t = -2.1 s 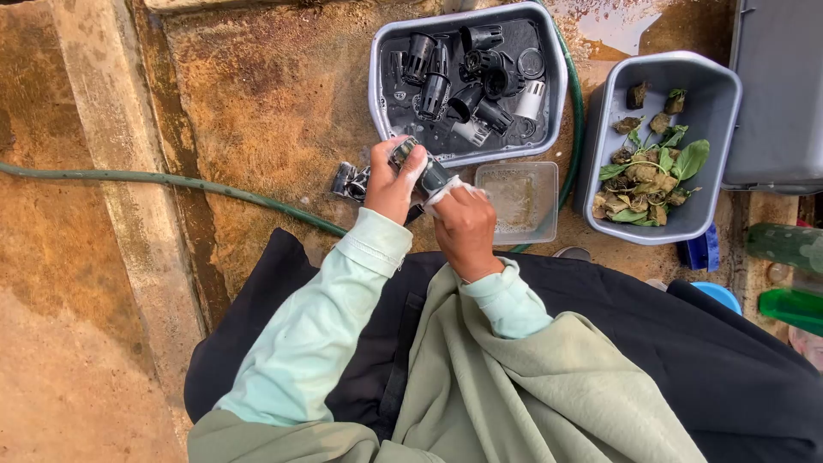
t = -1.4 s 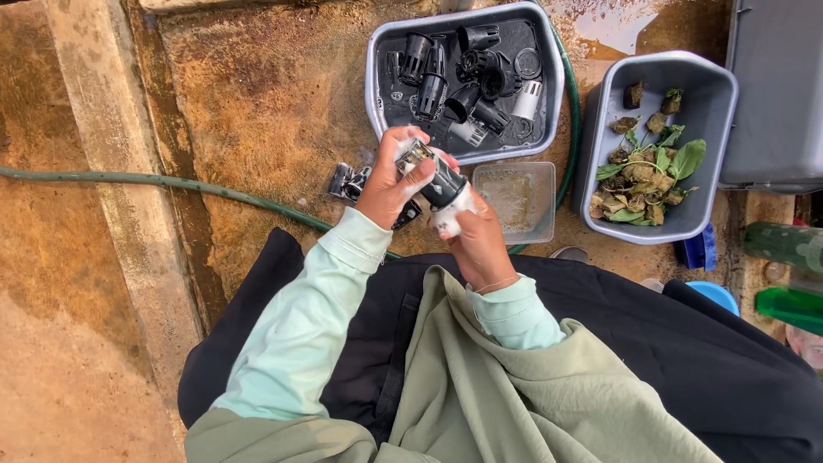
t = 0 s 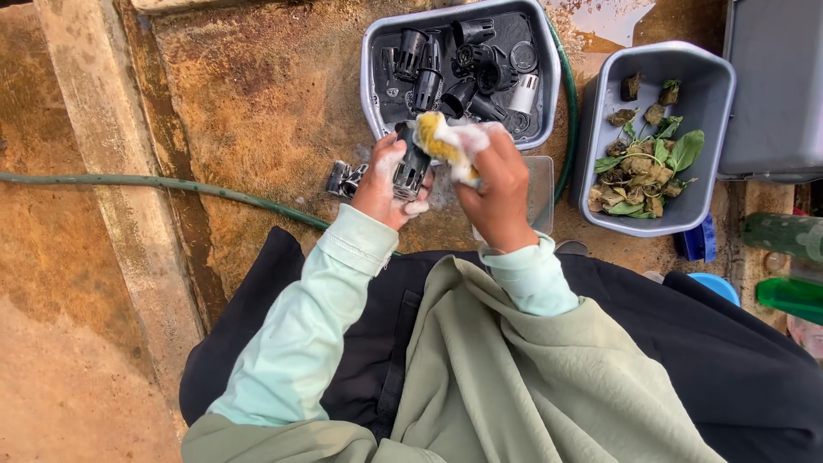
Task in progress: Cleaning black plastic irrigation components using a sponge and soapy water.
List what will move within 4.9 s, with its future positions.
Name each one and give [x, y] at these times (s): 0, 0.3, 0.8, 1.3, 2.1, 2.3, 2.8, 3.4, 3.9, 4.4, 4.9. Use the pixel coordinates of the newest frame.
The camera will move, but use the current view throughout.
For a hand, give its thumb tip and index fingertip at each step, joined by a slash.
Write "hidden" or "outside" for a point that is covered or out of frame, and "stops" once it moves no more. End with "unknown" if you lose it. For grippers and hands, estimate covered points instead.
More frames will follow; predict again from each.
soapy yellow sponge: [446, 144] [414, 210] [430, 194] [439, 194] [451, 154] [462, 158] [439, 189] [460, 149] [543, 202] [558, 197] [566, 181]
black slotted plastic net pot: [410, 163] [419, 159] [424, 150] [421, 156] [418, 178] [406, 176] [401, 153] [385, 160] [357, 175] [356, 163] [356, 163]
black slotted plastic net pot: [427, 91] [427, 91] [427, 91] [427, 91] [427, 91] [427, 91] [427, 91] [427, 91] [427, 91] [446, 91] [447, 89]
left hand: [396, 145]/[403, 133] [391, 148]/[407, 140] [394, 141]/[419, 128] [399, 141]/[426, 139] [393, 149]/[404, 150] [387, 151]/[394, 145] [382, 143]/[392, 131] [367, 139]/[381, 135] [358, 183]/[338, 157] [412, 119]/[398, 105] [395, 110]/[395, 97]
right hand: [456, 169]/[455, 131] [423, 225]/[417, 195] [438, 215]/[441, 179] [431, 208]/[441, 181] [457, 159]/[470, 133] [463, 180]/[458, 151] [442, 188]/[451, 160] [459, 162]/[467, 142] [539, 205]/[552, 195] [552, 199]/[563, 188] [563, 183]/[569, 172]

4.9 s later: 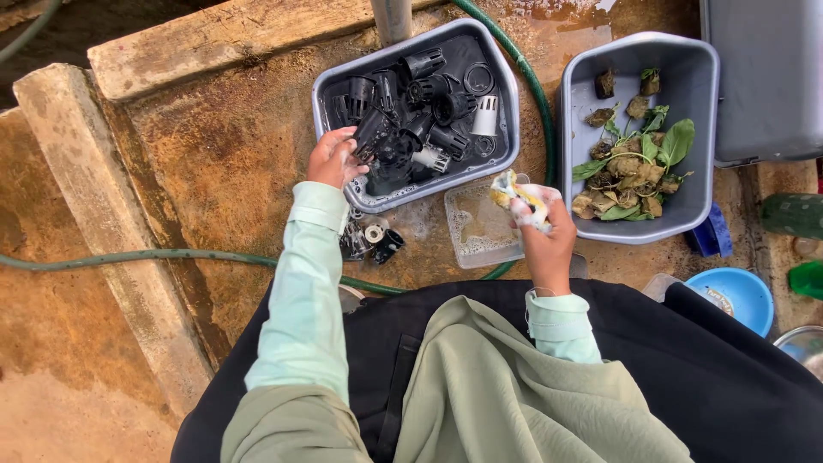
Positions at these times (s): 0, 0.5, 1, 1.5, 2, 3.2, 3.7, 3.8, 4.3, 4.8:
soapy yellow sponge: [519, 199] [417, 236] [399, 261] [402, 262] [399, 265] [417, 213] [378, 266] [386, 236] [401, 217] [381, 259]
black slotted plastic net pot: [370, 134] [331, 291] [230, 390] [260, 344] [237, 375] [301, 289] [311, 276] [323, 307] [326, 309] [322, 288]
left hand: [352, 145]/[351, 131] [322, 196]/[345, 184] [338, 212]/[345, 184] [349, 207]/[347, 190] [355, 218]/[344, 183] [324, 183]/[365, 189] [336, 185]/[376, 187] [345, 192]/[382, 190] [367, 202]/[390, 199] [358, 201]/[375, 214]
right hand: [515, 203]/[522, 190] [409, 243]/[399, 223] [395, 272]/[373, 261] [394, 260]/[372, 234] [394, 254]/[383, 225] [455, 238]/[438, 189] [387, 274]/[375, 252] [391, 256]/[379, 233] [397, 237]/[398, 219] [386, 255]/[385, 229]

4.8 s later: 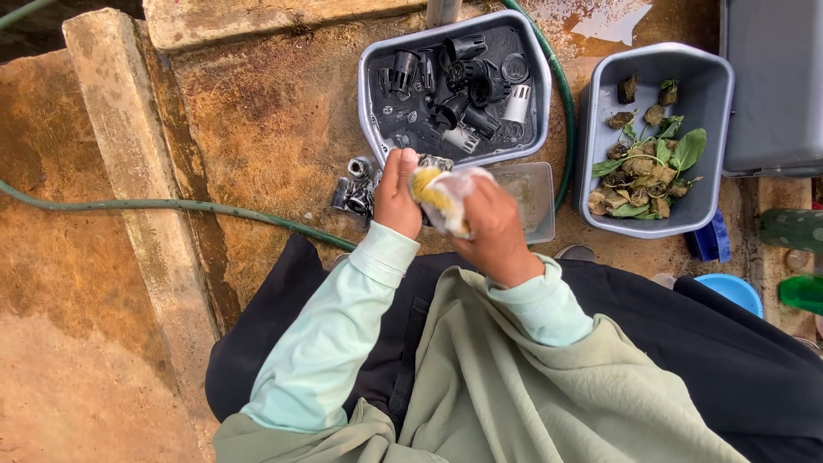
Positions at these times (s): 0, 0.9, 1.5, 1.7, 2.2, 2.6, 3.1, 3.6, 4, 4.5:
soapy yellow sponge: [440, 198] [464, 207] [478, 158] [473, 208] [468, 168] [464, 197] [521, 148] [484, 176] [522, 178] [530, 185]
black slotted plastic net pot: [432, 174] [432, 185] [437, 193] [424, 179] [436, 194] [432, 182] [443, 193] [436, 193] [338, 179] [354, 169]
left hand: [410, 155]/[421, 172] [420, 157]/[427, 171] [420, 156]/[447, 170] [412, 150]/[427, 163] [417, 157]/[447, 169] [408, 152]/[441, 160] [442, 174]/[449, 167] [457, 196]/[444, 169] [335, 165]/[327, 172] [360, 168]/[337, 154]
right hand: [442, 197]/[450, 166] [462, 196]/[473, 178] [467, 166]/[480, 151] [466, 201]/[475, 186] [455, 191]/[468, 166] [456, 210]/[461, 188] [519, 147]/[528, 133] [477, 187]/[481, 166] [514, 183]/[526, 171] [520, 187]/[529, 178]

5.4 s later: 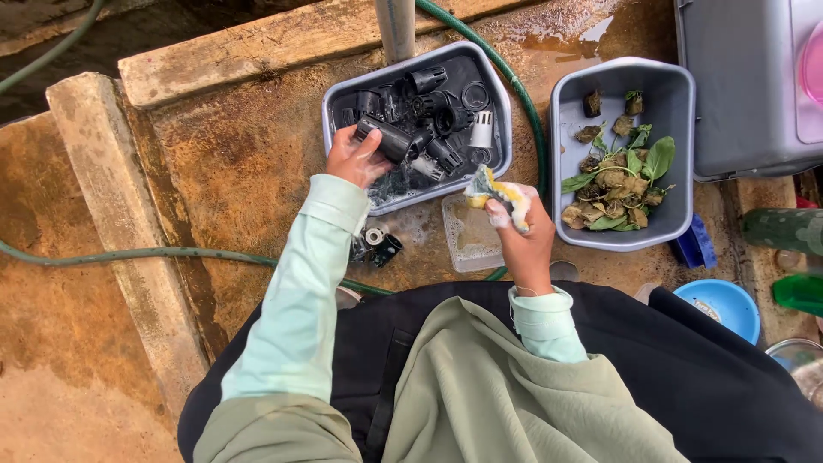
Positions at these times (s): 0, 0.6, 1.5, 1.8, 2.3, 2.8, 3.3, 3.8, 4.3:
soapy yellow sponge: [499, 197] [406, 241] [419, 248] [412, 270] [422, 265] [434, 251] [434, 249] [436, 257] [416, 255]
black slotted plastic net pot: [383, 139] [376, 218] [384, 228] [389, 234] [396, 231] [400, 230] [408, 224] [400, 225] [393, 219]
left hand: [376, 132]/[366, 125] [353, 209]/[361, 204] [372, 220]/[366, 190] [387, 228]/[376, 194] [389, 224]/[382, 194] [397, 223]/[386, 192] [401, 219]/[391, 197] [399, 224]/[397, 202] [363, 207]/[393, 195]
right hand: [490, 202]/[501, 189] [410, 263]/[391, 245] [415, 255]/[400, 228] [408, 253]/[401, 241] [420, 253]/[409, 233] [423, 253]/[412, 235] [428, 247]/[419, 238] [424, 251]/[416, 239] [423, 254]/[417, 227]

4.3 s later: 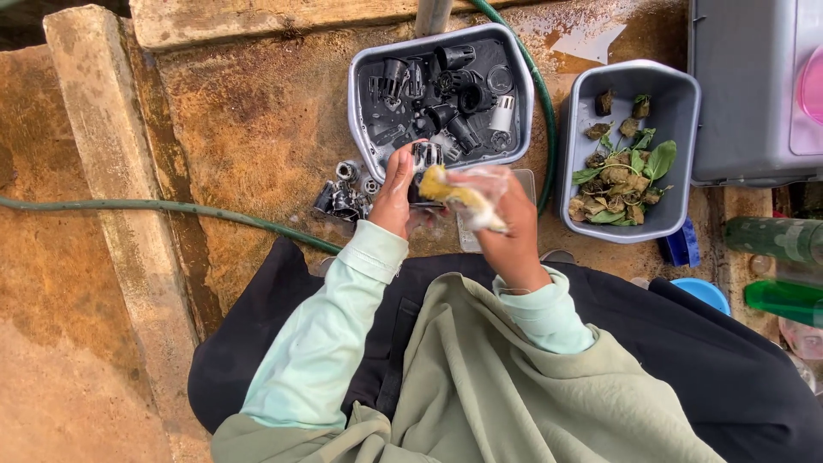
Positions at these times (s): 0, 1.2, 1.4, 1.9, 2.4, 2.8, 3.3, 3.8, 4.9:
soapy yellow sponge: [462, 195] [466, 193] [458, 178] [484, 157] [446, 210] [492, 180] [452, 212] [511, 162] [531, 202]
black slotted plastic net pot: [426, 171] [423, 180] [428, 192] [441, 196] [433, 179] [432, 182] [429, 189] [445, 205] [351, 198]
left hand: [400, 153]/[426, 148] [420, 171]/[424, 156] [416, 176]/[426, 154] [424, 171]/[447, 162] [410, 168]/[427, 164] [422, 169]/[432, 165] [403, 168]/[430, 158] [439, 192]/[452, 172] [366, 209]/[339, 187]
right hand: [468, 196]/[467, 167] [465, 188]/[476, 175] [444, 193]/[455, 174] [472, 169]/[482, 147] [454, 203]/[460, 179] [492, 178]/[505, 163] [439, 225]/[446, 204] [499, 171]/[507, 159] [526, 198]/[535, 194]

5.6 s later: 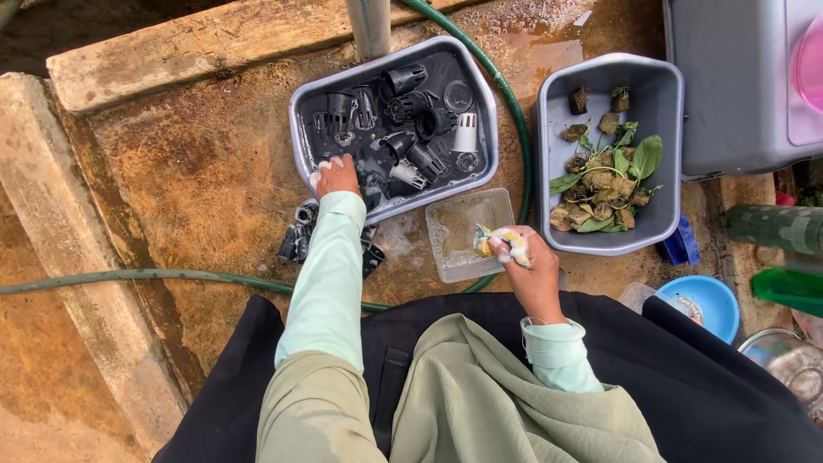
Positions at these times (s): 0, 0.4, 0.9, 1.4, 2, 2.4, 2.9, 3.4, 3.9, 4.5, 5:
soapy yellow sponge: [502, 243] [494, 231] [396, 297] [392, 298] [380, 270] [389, 277] [374, 275] [338, 311] [331, 340] [364, 254] [369, 287]
black slotted plastic net pot: hidden [345, 152] [362, 233] [355, 269] [342, 243] [343, 250] [333, 253] [328, 243] [332, 250] [361, 276] [370, 273]
left hand: [349, 186]/[346, 162] [348, 151]/[322, 136] [340, 230]/[339, 217] [341, 282]/[313, 222] [327, 238]/[322, 210] [325, 243]/[319, 211] [313, 247]/[303, 212] [281, 232]/[318, 215] [293, 237]/[327, 221] [328, 246]/[362, 233] [335, 242]/[363, 215]
right hand: [494, 240]/[502, 233] [492, 233]/[495, 223] [384, 292]/[382, 283] [384, 285]/[365, 251] [378, 275]/[362, 259] [385, 268]/[369, 247] [375, 274]/[357, 243] [352, 312]/[334, 288] [338, 330]/[326, 320] [370, 261]/[369, 245] [372, 296]/[367, 282]

